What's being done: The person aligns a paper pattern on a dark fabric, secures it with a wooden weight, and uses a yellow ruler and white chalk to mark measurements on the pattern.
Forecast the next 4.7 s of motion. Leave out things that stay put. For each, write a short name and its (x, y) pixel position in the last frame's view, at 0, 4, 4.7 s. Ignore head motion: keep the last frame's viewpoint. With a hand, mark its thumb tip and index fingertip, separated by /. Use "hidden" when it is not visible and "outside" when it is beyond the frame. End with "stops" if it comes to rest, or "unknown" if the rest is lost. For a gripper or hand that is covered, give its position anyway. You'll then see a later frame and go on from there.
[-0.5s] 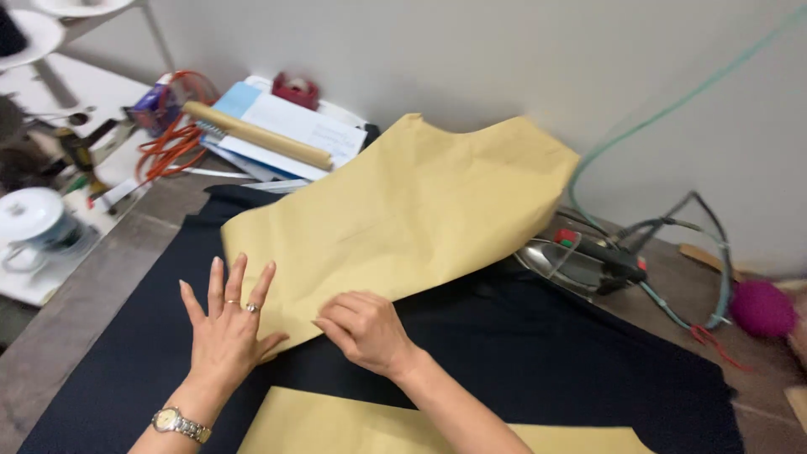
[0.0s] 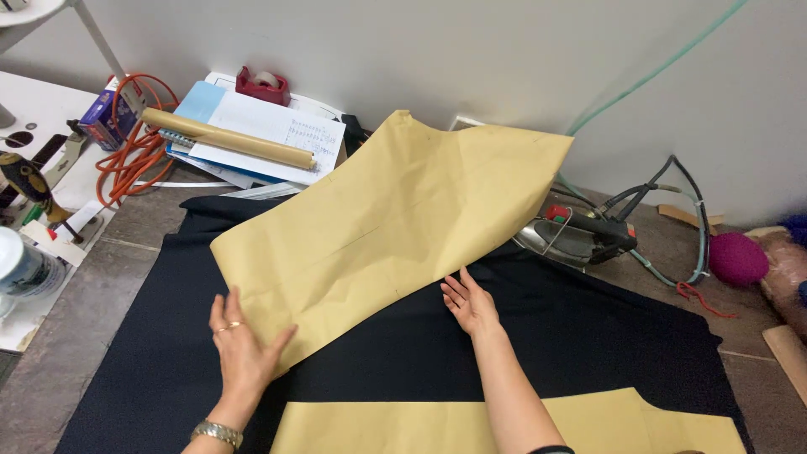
large tan paper pattern piece: (378, 237) (174, 298) (174, 298)
left hand: (295, 332)/(236, 290) (245, 397)/(242, 393) (328, 335)/(334, 314)
right hand: (461, 268)/(456, 275) (438, 231)/(435, 222) (617, 243)/(619, 245)

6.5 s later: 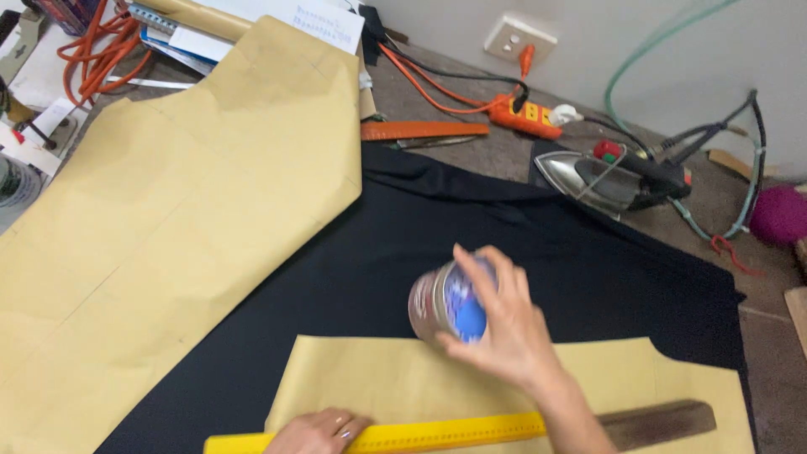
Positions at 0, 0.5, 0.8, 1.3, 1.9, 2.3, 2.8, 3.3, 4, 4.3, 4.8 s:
yellow ruler: (393, 438) (399, 442) outside stops
round tin with perforated top: (454, 303) (469, 401) (477, 407) (470, 404) (477, 409) stops
white tailor's chalk: hidden hidden (495, 406) (490, 405) (490, 414) (456, 395) (455, 405) (460, 410) (455, 403) (457, 404) (469, 409)
blue tailor's chalk: (470, 318) (470, 318) (470, 318) (470, 318) (470, 318) (470, 318) (499, 436) (510, 448) outside outside outside
left hand: (351, 441)/(369, 419) outside/(371, 417) (424, 412)/(425, 392) (462, 422)/(457, 382) (476, 411)/(470, 396) (453, 399)/(443, 397) (453, 409)/(443, 413) (457, 409)/(452, 412) (452, 405)/(446, 409) (449, 404)/(448, 385) (461, 413)/(457, 405)
right hand: (444, 343)/(456, 251) (440, 428)/(478, 356) (511, 400)/(512, 389) (494, 415)/(488, 393) (497, 407)/(497, 406) (492, 428)/(487, 429) (488, 408)/(480, 400) (481, 403)/(480, 397) (488, 402)/(480, 394) (487, 401)/(482, 388) (498, 398)/(496, 392)

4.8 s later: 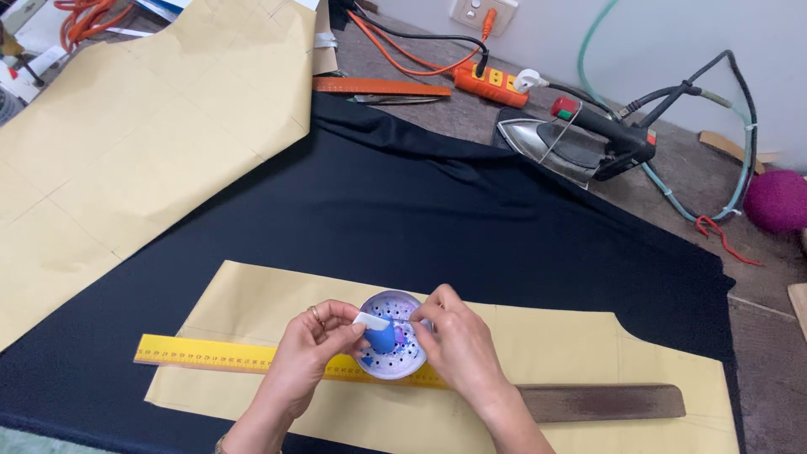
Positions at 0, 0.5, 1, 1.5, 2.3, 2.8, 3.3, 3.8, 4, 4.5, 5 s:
white tailor's chalk: (371, 322) (371, 324) (372, 332) (367, 325) (375, 331) stops
metal razor blade: (407, 320) (410, 321) (403, 318) (402, 317) (387, 351) (389, 348) (389, 353) (389, 354) (391, 354) (397, 341) (390, 354)
left hand: (364, 327)/(363, 321) (367, 327)/(375, 305) (373, 339)/(369, 327) (370, 328)/(364, 324) (378, 330)/(382, 326) (377, 332)/(383, 328) stops
right hand: (413, 324)/(414, 321) (409, 329)/(404, 312) (410, 320)/(409, 314) (406, 322)/(407, 321) (390, 344)/(395, 360) (392, 342)/(392, 353) (392, 345)/(396, 363) (392, 348)/(394, 364) (393, 347)/(397, 362) (401, 335)/(399, 348) (394, 347)/(399, 363)

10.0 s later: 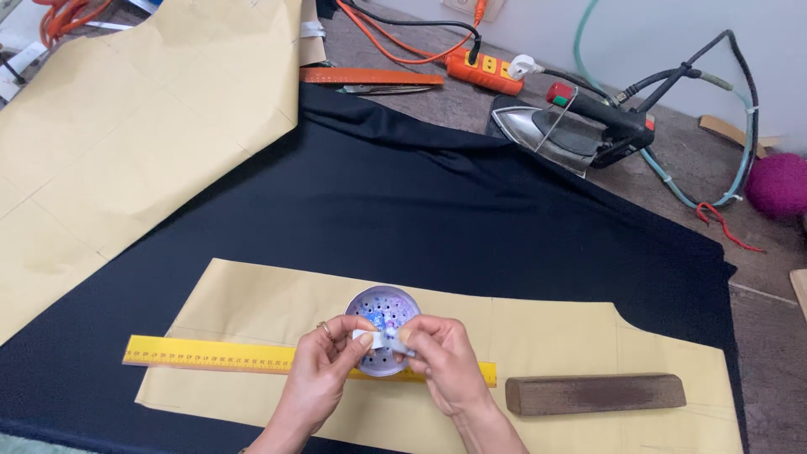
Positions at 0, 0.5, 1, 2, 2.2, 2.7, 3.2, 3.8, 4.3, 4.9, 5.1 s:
metal razor blade: (400, 343) (396, 329) (410, 320) (387, 356) (387, 355) (390, 354) (389, 355) (393, 349) (390, 355) (391, 358) (393, 348)
right hand: (400, 333)/(397, 344) (403, 320)/(397, 335) (418, 320)/(414, 334) (391, 349)/(394, 364) (390, 347)/(390, 362) (393, 345)/(395, 360) (391, 351)/(392, 362) (396, 342)/(398, 359) (391, 348)/(394, 361) (394, 352)/(395, 364) (396, 340)/(396, 356)

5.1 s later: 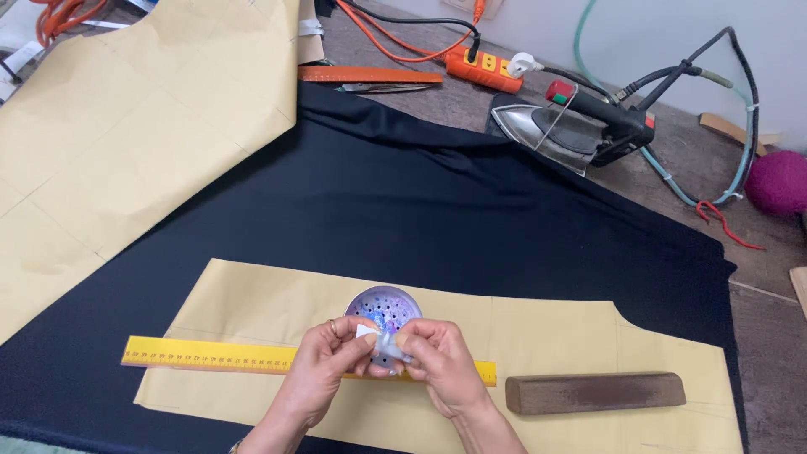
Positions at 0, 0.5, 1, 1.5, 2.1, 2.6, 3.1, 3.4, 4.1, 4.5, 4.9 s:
round tin with perforated top: (383, 330) (383, 330) (383, 330) (383, 330) (383, 330) (383, 330) (383, 330) (383, 330) (392, 332) (402, 173) (375, 126)
white tailor's chalk: (367, 333) (362, 327) (362, 327) (360, 327) (361, 328) (360, 326) (361, 326) (362, 327) (475, 327) (499, 369) (496, 396)
metal razor blade: (392, 347) (393, 332) (383, 325) (383, 326) (385, 328) (380, 333) (381, 332) (388, 346) (388, 346) hidden hidden
left hand: (375, 336)/(379, 334) (365, 330)/(369, 328) (366, 327)/(370, 325) (366, 328)/(368, 326) (366, 329)/(368, 326) (366, 329)/(368, 326) (368, 329)/(370, 326) (368, 329)/(370, 326) (401, 381)/(413, 296) (410, 212)/(413, 139) (377, 159)/(383, 87)
right hand: (395, 338)/(395, 354) (398, 337)/(397, 331) (390, 330)/(393, 327) (388, 332)/(390, 330) (391, 332)/(393, 332) (390, 338)/(390, 336) (391, 335)/(391, 335) (392, 357)/(394, 340) (473, 334)/(458, 333) (489, 372)/(492, 369) (496, 395)/(489, 390)

